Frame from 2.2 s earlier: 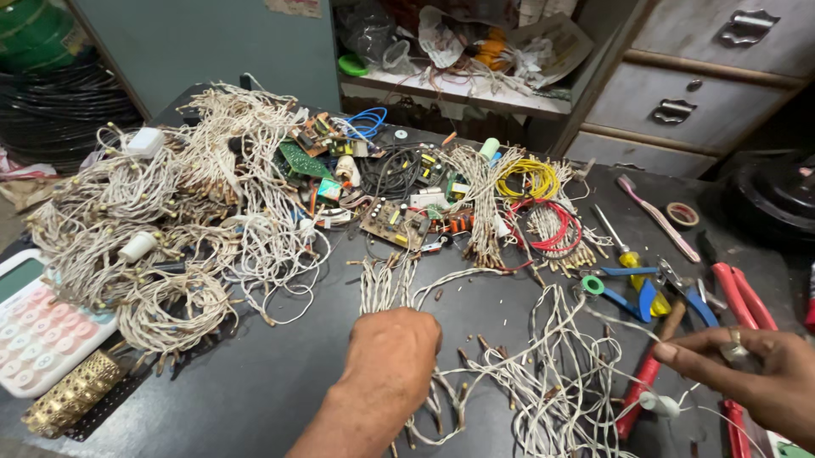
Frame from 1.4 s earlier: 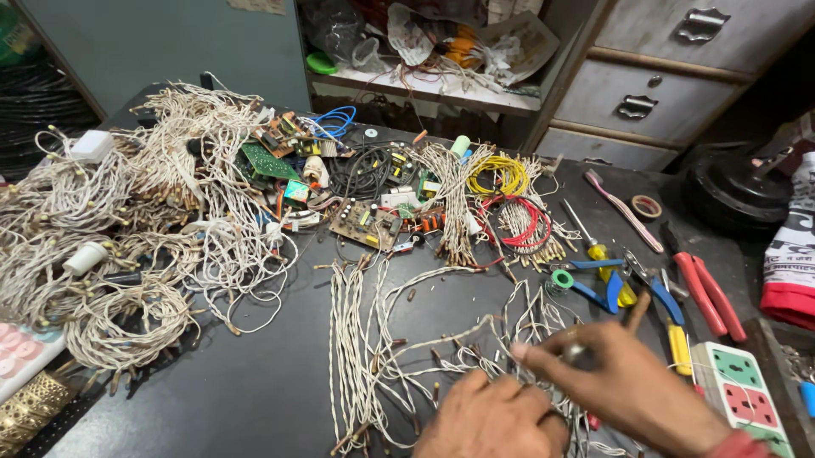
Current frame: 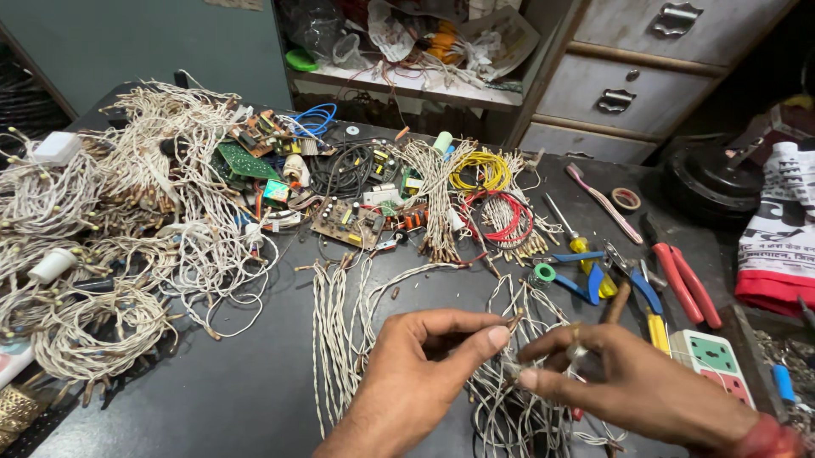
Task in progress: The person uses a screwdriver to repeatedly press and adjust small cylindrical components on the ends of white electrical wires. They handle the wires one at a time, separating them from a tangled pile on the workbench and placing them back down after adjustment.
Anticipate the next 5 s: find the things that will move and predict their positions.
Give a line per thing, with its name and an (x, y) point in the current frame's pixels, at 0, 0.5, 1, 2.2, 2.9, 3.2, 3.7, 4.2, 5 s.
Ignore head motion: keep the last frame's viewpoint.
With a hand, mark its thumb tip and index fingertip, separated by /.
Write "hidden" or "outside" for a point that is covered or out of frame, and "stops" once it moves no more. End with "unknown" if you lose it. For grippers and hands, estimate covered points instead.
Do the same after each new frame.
clear-handled tester screwdriver: (579, 358) (654, 310) (633, 313) (584, 311) (587, 303) (576, 297) (567, 300) (578, 299) (575, 299)
left hand: (499, 342)/(505, 330) (482, 338)/(482, 341) (482, 333)/(485, 341) (472, 342)/(463, 353) (476, 332)/(464, 345) (470, 328)/(458, 339) (463, 331)/(447, 333) stops
right hand: (531, 384)/(531, 370) (779, 281)/(729, 312) (761, 293)/(708, 325) (672, 273)/(639, 281) (686, 260)/(651, 272) (672, 256)/(637, 265) (657, 261)/(629, 273) (678, 256)/(642, 271) (676, 255)/(643, 273)

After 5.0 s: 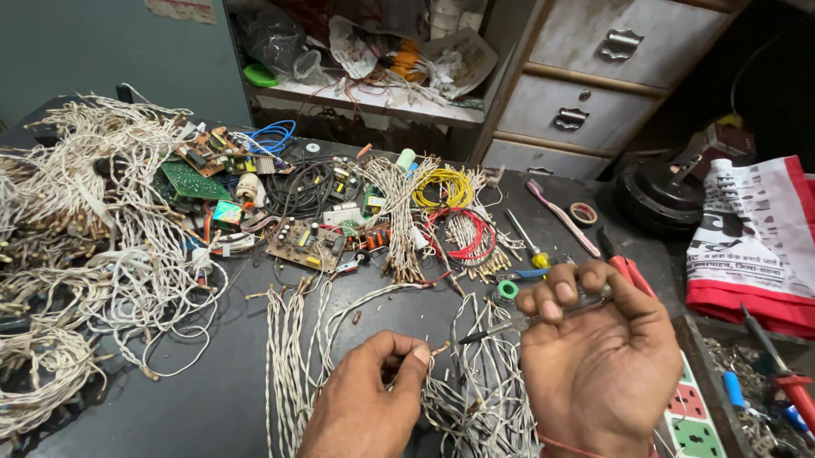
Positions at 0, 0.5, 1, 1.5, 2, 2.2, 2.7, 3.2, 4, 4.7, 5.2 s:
clear-handled tester screwdriver: (537, 317) (535, 318) (479, 347) (569, 324) (591, 333) (603, 353) (500, 368) (534, 349) (553, 323) (595, 318) (584, 320)
tangled white wire light string: (481, 392) (482, 393) (460, 416) (478, 389) (487, 395) (477, 391) (465, 423) (478, 398) (482, 390) (498, 399) (493, 398)
left hand: (426, 351)/(412, 354) (428, 351)/(414, 356) (389, 300)/(401, 302) (338, 313)/(337, 292) (381, 395)/(373, 389) (402, 374)/(383, 380) (430, 389)/(412, 387) (419, 404)/(440, 336) (428, 338)/(436, 345) (448, 364)/(449, 383) (451, 367)/(452, 384)
right hand: (629, 271)/(600, 289) (622, 273)/(593, 288) (425, 362)/(429, 350) (514, 327)/(509, 325) (531, 337)/(537, 337) (556, 368)/(570, 358) (457, 386)/(440, 341) (478, 355)/(483, 356) (503, 320)/(495, 322) (712, 288)/(676, 314) (700, 289)/(660, 313)

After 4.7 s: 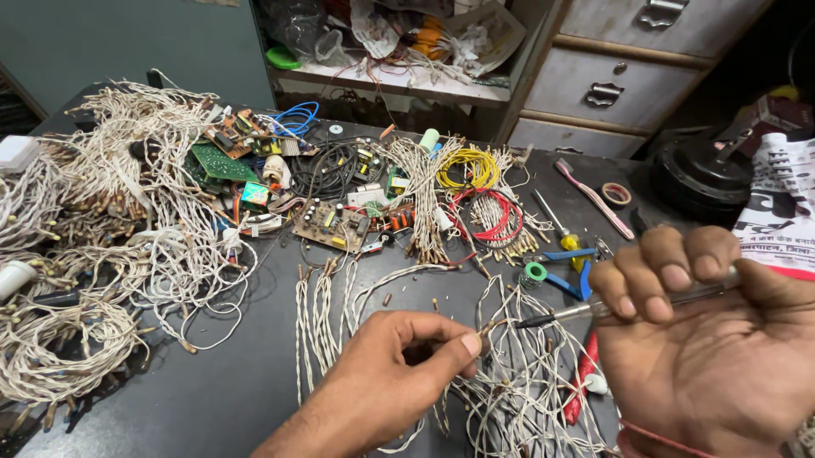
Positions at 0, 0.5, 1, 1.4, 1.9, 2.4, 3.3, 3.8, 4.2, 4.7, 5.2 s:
clear-handled tester screwdriver: (630, 302) (618, 304) (591, 304) (576, 313) (562, 321) (634, 314) (611, 324) (563, 321) (558, 327) (679, 298) (640, 307)
tangled white wire light string: (525, 382) (520, 381) (514, 373) (511, 368) (491, 380) (511, 371) (511, 370) (501, 375) (501, 376) (513, 374) (518, 375)
left hand: (474, 346)/(474, 364) (477, 349)/(477, 365) (473, 347)/(467, 356) (449, 307)/(449, 311) (420, 272)/(421, 258) (427, 341)/(422, 312) (443, 314)/(449, 297) (460, 317)/(467, 304) (465, 314)/(471, 308) (467, 320)/(463, 322) (477, 335)/(471, 342)
right hand: (764, 272)/(722, 298) (750, 272)/(704, 297) (716, 266)/(670, 272) (628, 246)/(594, 252) (507, 329)/(500, 322) (570, 314)/(558, 309) (551, 325)/(547, 306) (495, 318)/(488, 306) (489, 328)/(483, 313) (781, 252)/(730, 286) (764, 280)/(724, 332)

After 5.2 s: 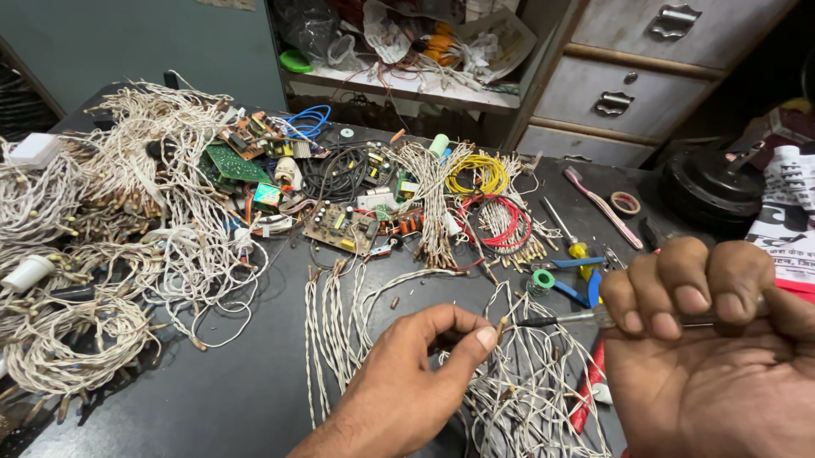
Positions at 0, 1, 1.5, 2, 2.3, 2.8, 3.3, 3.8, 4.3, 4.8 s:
clear-handled tester screwdriver: (649, 317) (612, 309) (590, 307) (544, 330) (523, 340) (697, 324) hidden hidden hidden hidden
tangled white wire light string: (525, 382) (527, 381) (525, 379) (511, 379) (489, 391) (527, 376) (519, 373) (523, 373) (521, 378) (522, 388)
left hand: (484, 341)/(478, 347) (482, 338)/(474, 334) (480, 343)/(465, 342) (445, 282)/(450, 289) (443, 283)/(453, 287) (443, 339)/(435, 295) (432, 359)/(436, 301) (420, 343)/(435, 335) (494, 405)/(487, 382) (493, 357)/(474, 350)
right hand: (776, 293)/(734, 344) (755, 284)/(708, 297) (713, 270)/(668, 279) (601, 269)/(589, 288) (461, 342)/(458, 340) (670, 284)/(655, 304) (735, 279)/(748, 329) (682, 343)/(694, 348) (483, 350)/(488, 355) (511, 349)/(508, 347)

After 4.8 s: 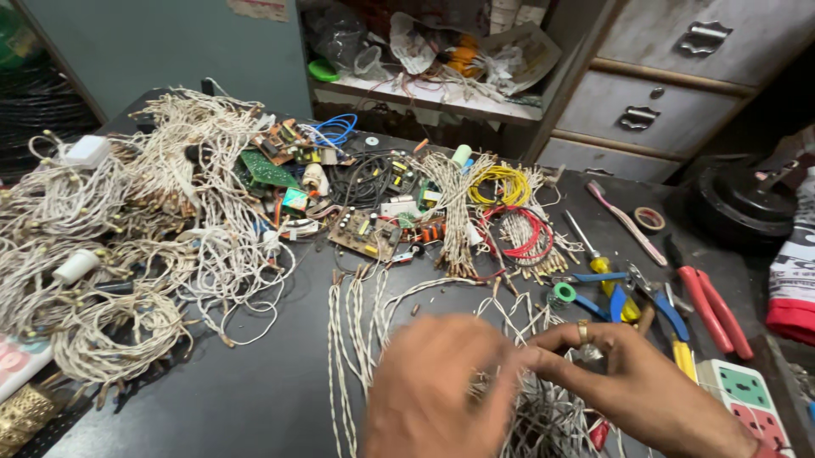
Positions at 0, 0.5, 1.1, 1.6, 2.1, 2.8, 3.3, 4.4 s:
clear-handled tester screwdriver: hidden (563, 373) (718, 323) (667, 329) (659, 329) (631, 325) (631, 327) (643, 321)
left hand: (513, 368)/(494, 361) (498, 330)/(501, 323) (492, 334)/(497, 330) (507, 354)/(509, 347) (505, 357)/(508, 352) (501, 361)/(502, 352) (508, 366)/(511, 355) (499, 352)/(504, 343)
right hand: (530, 362)/(527, 360) (503, 393)/(506, 393) (797, 283)/(736, 310) (805, 315)/(752, 355) (796, 314)/(740, 346) (745, 287)/(711, 297) (754, 290)/(714, 297) (795, 286)/(741, 307)

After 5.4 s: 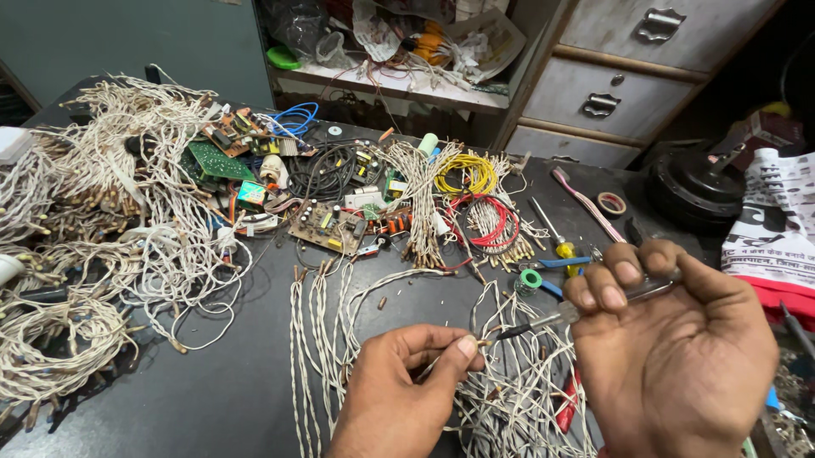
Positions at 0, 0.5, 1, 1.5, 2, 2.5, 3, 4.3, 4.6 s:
clear-handled tester screwdriver: (588, 308) (579, 306) (561, 315) (553, 320) (555, 321) (557, 321) (638, 313) (564, 312) (565, 312)
tangled white wire light string: (517, 384) (517, 384) (500, 379) (491, 382) (497, 380) (500, 380) (511, 382) stops
left hand: (468, 349)/(473, 341) (470, 350)/(470, 347) (448, 317)/(451, 316) (466, 316)/(467, 313) (470, 328)/(465, 324) (466, 332)/(471, 322) (464, 336)/(466, 334) (472, 351)/(462, 353) (470, 350)/(460, 355)
right hand: (700, 257)/(664, 268) (680, 257)/(645, 268) (515, 316)/(511, 300) (496, 314)/(490, 300) (502, 320)/(503, 312) (498, 319)/(495, 314) (757, 272)/(691, 309) (681, 273)/(629, 276) (688, 276)/(635, 283)

